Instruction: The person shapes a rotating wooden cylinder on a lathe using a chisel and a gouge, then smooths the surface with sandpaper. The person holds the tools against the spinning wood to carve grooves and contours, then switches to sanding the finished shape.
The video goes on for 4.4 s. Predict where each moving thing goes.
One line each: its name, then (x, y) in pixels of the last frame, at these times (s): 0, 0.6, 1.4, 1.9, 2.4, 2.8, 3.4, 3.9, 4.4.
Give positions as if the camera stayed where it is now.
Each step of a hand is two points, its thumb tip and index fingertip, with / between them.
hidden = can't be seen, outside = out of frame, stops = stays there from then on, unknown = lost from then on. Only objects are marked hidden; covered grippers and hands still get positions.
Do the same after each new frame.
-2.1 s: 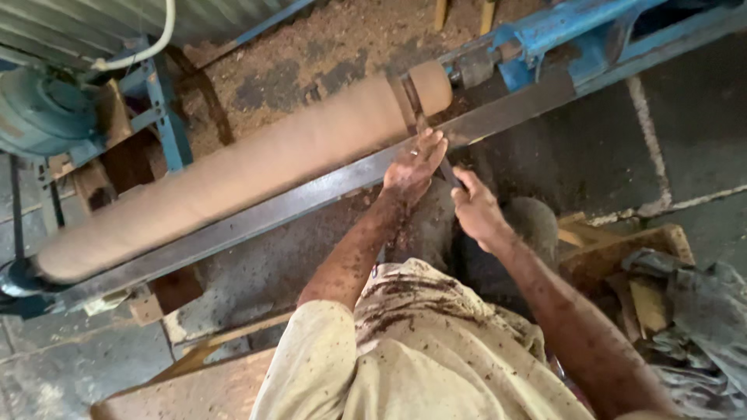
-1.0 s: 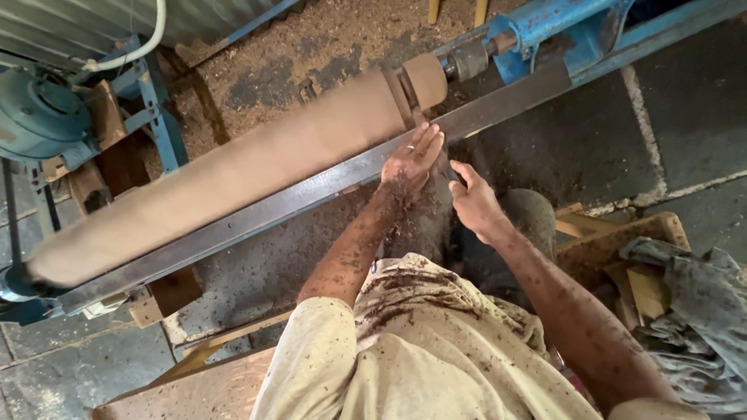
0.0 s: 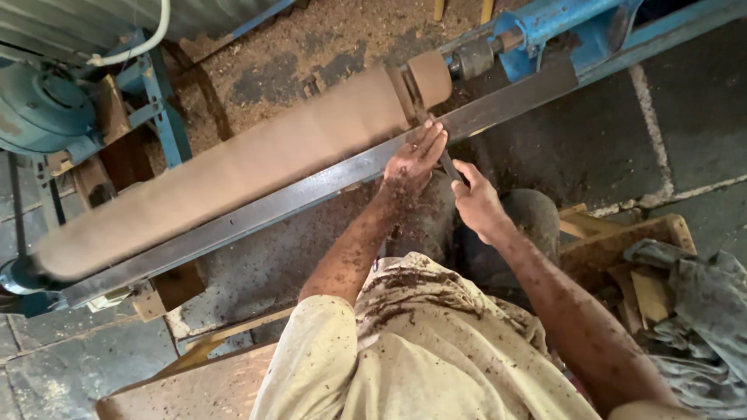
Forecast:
dark steel turning gouge: (447, 165) (447, 167) (418, 187) (455, 165) (456, 165) (458, 167) (457, 162) (455, 159) (454, 167)
left hand: (424, 164)/(441, 136) (422, 162)/(440, 135) (394, 221)/(393, 207) (442, 150)/(458, 126) (441, 147)/(450, 126) stops
right hand: (453, 185)/(453, 165) (454, 186)/(454, 165) (444, 216)/(439, 192) (457, 196)/(465, 174) (461, 192)/(464, 168) (466, 193)/(467, 171) (467, 189)/(466, 167) (465, 190)/(466, 167) (460, 196)/(461, 173)

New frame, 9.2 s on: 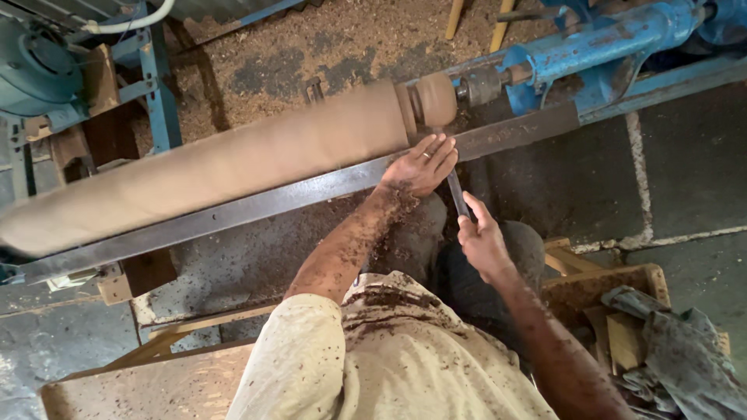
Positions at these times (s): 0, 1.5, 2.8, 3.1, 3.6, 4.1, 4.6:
dark steel turning gouge: (455, 187) (472, 191) (455, 201) (450, 196) (446, 202) (444, 205) (498, 213)
left hand: (443, 171)/(452, 150) (453, 169)/(465, 144) (434, 185)/(448, 164) (432, 183)/(445, 160) (431, 182)/(442, 159) (430, 183)/(440, 160) (442, 189)/(469, 165)
right hand: (459, 220)/(463, 197) (467, 215)/(470, 195) (463, 222)/(461, 202) (457, 220)/(454, 201) (449, 223)/(450, 204) (449, 226)/(449, 206) (488, 242)/(495, 220)

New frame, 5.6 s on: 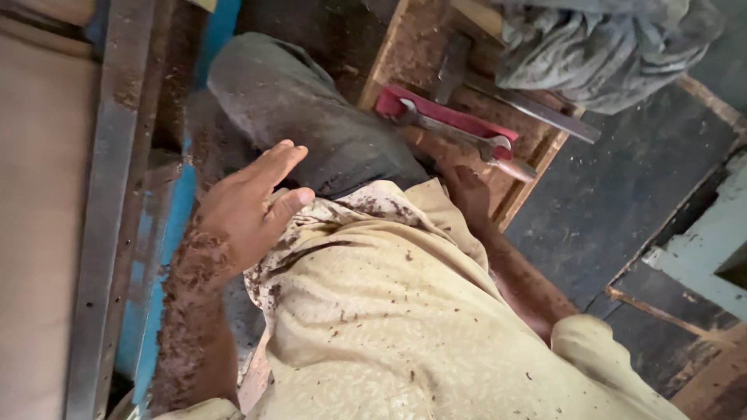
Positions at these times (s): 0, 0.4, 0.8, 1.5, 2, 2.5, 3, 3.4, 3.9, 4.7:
dark steel turning gouge: (321, 146) (423, 133) (423, 133) (423, 133) (423, 133) (423, 133) (423, 133) hidden hidden hidden
flat steel chisel: hidden hidden hidden hidden hidden hidden hidden (424, 107) (433, 137) (210, 113)
red sandpaper strip: (449, 117) (449, 117) (422, 150) (423, 131) (499, 98) (485, 112) stops
left hand: (307, 194)/(296, 149) (305, 189)/(294, 144) (303, 194)/(294, 146) (294, 190)/(281, 139) (286, 189)/(271, 140) (298, 192)/(285, 139) (302, 193)/(293, 140) (320, 189)/(309, 142) (442, 146)/(459, 92) (153, 184)/(116, 169)
right hand: (439, 186)/(438, 158) (457, 148)/(477, 109) (466, 181)/(469, 161) (447, 170)/(461, 136) (523, 130)/(555, 92) (454, 162)/(454, 136) (451, 167)/(453, 141) (440, 138)/(436, 113) (491, 159)/(498, 93) (247, 107)/(233, 83)

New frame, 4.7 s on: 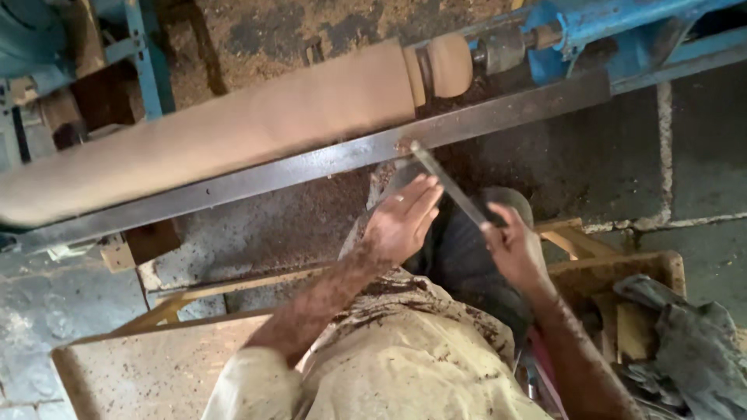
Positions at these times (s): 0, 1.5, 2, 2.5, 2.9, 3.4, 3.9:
flat steel chisel: (462, 202) (469, 166) (470, 170) stops
left hand: (434, 211)/(437, 189) (441, 156)/(454, 130) stops
right hand: (486, 227)/(492, 209) (486, 191)/(482, 170) (483, 192)/(479, 171) (476, 197)/(473, 175) (474, 197)/(471, 175) (480, 196)/(476, 174) (480, 193)/(477, 172)

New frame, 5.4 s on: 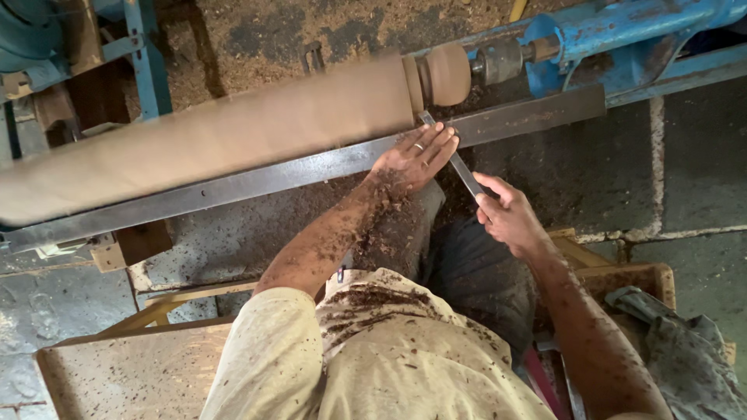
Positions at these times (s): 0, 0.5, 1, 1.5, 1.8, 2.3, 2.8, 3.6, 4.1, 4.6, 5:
flat steel chisel: (467, 177) (463, 179) (462, 179) (463, 195) (440, 202) (425, 202) (422, 199) (421, 199) (425, 206) stops
left hand: (437, 164)/(453, 137) (439, 160)/(449, 138) (437, 163)/(448, 138) (436, 167)/(457, 145) (433, 172)/(448, 151) (432, 170)/(440, 154) (428, 172)/(438, 151) (426, 175)/(437, 151) (436, 189)/(447, 169) (437, 187)/(453, 166) (434, 188)/(451, 162)
right hand: (480, 198)/(475, 176) (475, 201)/(470, 178) (474, 200)/(470, 179) (458, 217)/(460, 196) (442, 211)/(433, 201) (419, 215)/(431, 192) (416, 213)/(428, 191) (415, 212)/(426, 190) (415, 219)/(420, 199) (418, 218)/(434, 192) (414, 215)/(431, 194)

